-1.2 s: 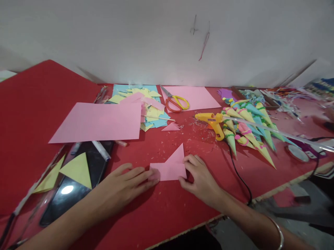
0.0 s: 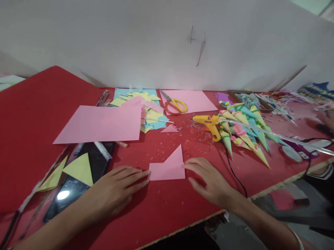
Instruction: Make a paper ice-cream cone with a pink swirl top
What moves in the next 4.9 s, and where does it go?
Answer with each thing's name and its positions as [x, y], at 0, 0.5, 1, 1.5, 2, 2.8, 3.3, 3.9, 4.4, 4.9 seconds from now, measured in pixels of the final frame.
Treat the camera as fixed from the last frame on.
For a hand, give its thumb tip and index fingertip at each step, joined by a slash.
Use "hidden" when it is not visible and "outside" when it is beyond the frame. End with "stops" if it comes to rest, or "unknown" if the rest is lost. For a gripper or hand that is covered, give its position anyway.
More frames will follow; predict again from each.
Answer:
pink folding paper: [171, 167] [164, 166] [181, 168] [178, 170] [174, 172] [179, 172] [180, 172] [178, 172] [166, 172] [164, 170]
pink paper strip: hidden hidden hidden [187, 173] [184, 170] [195, 166] [205, 173] [208, 153] [154, 126] [135, 105]
left hand: [131, 190]/[151, 183] [141, 183]/[153, 172] [158, 169]/[166, 163] [160, 170]/[169, 158] [160, 171]/[170, 157] [161, 171]/[170, 157] [160, 171]/[170, 157] [162, 169]/[169, 155] [151, 130]/[141, 139] [133, 108]/[124, 95]
right hand: [191, 179]/[182, 168] [181, 164]/[173, 169] [179, 150]/[175, 156] [180, 157]/[176, 154] [182, 168]/[182, 150] [198, 163]/[193, 151] [210, 169]/[203, 159] [212, 159]/[202, 155] [174, 166]/[174, 142] [177, 175]/[168, 152]

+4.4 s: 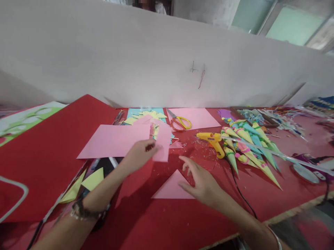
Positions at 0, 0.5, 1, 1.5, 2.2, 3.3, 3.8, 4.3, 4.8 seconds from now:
pink folding paper: [174, 187] [171, 186] [175, 202] [184, 206] [180, 193] [178, 186] stops
pink paper strip: [163, 143] [147, 123] stops
left hand: [160, 146]/[151, 155] [145, 126]/[138, 115] [163, 198]/[176, 195] [180, 243]/[182, 204] [165, 210]/[178, 198] [165, 189]/[160, 198] [160, 190]/[174, 186] [161, 201]/[178, 186] [160, 199]/[180, 181]
right hand: [181, 181]/[180, 158] [184, 192]/[175, 167] [189, 194]/[180, 201] [197, 204]/[188, 205] [195, 199]/[190, 204] [191, 182]/[194, 189] [191, 180]/[193, 188] [190, 180]/[193, 187] [190, 181]/[192, 185]

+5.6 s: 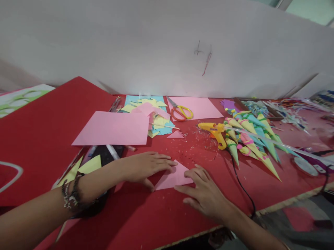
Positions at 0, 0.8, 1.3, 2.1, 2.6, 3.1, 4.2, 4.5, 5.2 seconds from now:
pink folding paper: [175, 178] [176, 177] [184, 169] [176, 175] [165, 186] [167, 187] [161, 159] [162, 160] [170, 161]
left hand: [155, 189]/[175, 170] [155, 189]/[176, 171] [180, 188]/[180, 172] [125, 155]/[128, 162] [158, 176]/[155, 182] [160, 171]/[156, 180] [159, 163]/[156, 169] [161, 164]/[158, 171] [175, 173]/[163, 144]
right hand: [181, 201]/[175, 188] [192, 186]/[188, 176] [188, 173]/[189, 176] [190, 164]/[193, 173] [176, 170]/[177, 174] [168, 171]/[169, 174] [179, 166]/[165, 159] [179, 169]/[165, 159] [169, 168]/[168, 153]

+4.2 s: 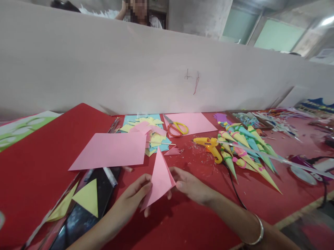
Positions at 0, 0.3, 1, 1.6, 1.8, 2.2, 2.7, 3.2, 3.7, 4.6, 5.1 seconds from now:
pink folding paper: [160, 179] [160, 181] [169, 180] [156, 176] [158, 176] [160, 171] [160, 170] [165, 171] [166, 172] [171, 181] [165, 174]
left hand: [157, 183]/[155, 190] [160, 185]/[157, 192] [174, 194]/[162, 163] [151, 178]/[157, 174] [152, 179]/[159, 174] [162, 178]/[163, 176] [159, 176]/[160, 180] [165, 181]/[164, 179] [165, 182]/[165, 185] [168, 187]/[169, 188] [164, 180]/[161, 174]
right hand: [176, 186]/[163, 179] [176, 189]/[163, 178] [167, 188]/[166, 172] [176, 179]/[167, 171] [174, 185]/[166, 175] [174, 173]/[174, 179] [173, 174]/[174, 164] [168, 183]/[167, 183] [168, 179]/[168, 189] [166, 193]/[170, 191] [169, 184]/[175, 170]

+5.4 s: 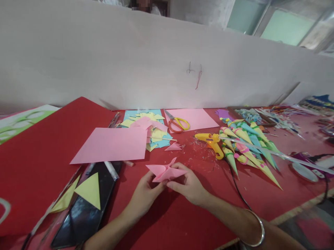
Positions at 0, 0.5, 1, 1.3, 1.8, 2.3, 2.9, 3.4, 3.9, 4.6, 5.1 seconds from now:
pink folding paper: [166, 172] [164, 177] [164, 177] [164, 177] [163, 177] [161, 178] [165, 182] [169, 190] [172, 182] [166, 176] [167, 178]
left hand: [168, 180]/[167, 173] [168, 177]/[172, 181] [165, 176]/[168, 180] [164, 176]/[168, 177] [165, 176]/[170, 176] [167, 178]/[170, 182] [169, 183]/[165, 193] [172, 191]/[167, 200] [165, 180]/[157, 199] [162, 173]/[158, 186] [164, 175]/[157, 190]
right hand: [168, 183]/[169, 175] [168, 182]/[168, 189] [172, 175]/[178, 165] [172, 174]/[172, 177] [172, 173]/[172, 178] [172, 174]/[172, 178] [170, 181]/[177, 188] [170, 188]/[181, 192] [172, 175]/[183, 184] [170, 200]/[164, 171] [170, 200]/[162, 180]

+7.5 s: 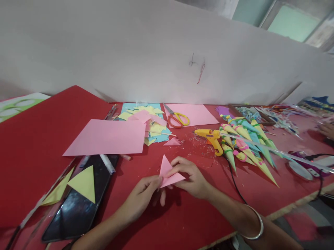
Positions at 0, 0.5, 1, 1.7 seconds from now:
pink folding paper: [169, 174] [168, 172] [172, 177] [174, 183]
left hand: [164, 176]/[166, 197] [171, 184]/[170, 202] [172, 187]/[161, 210] [172, 190]/[159, 210]
right hand: [170, 182]/[167, 181] [169, 177]/[175, 172] [165, 186]/[168, 186] [172, 165]/[181, 180]

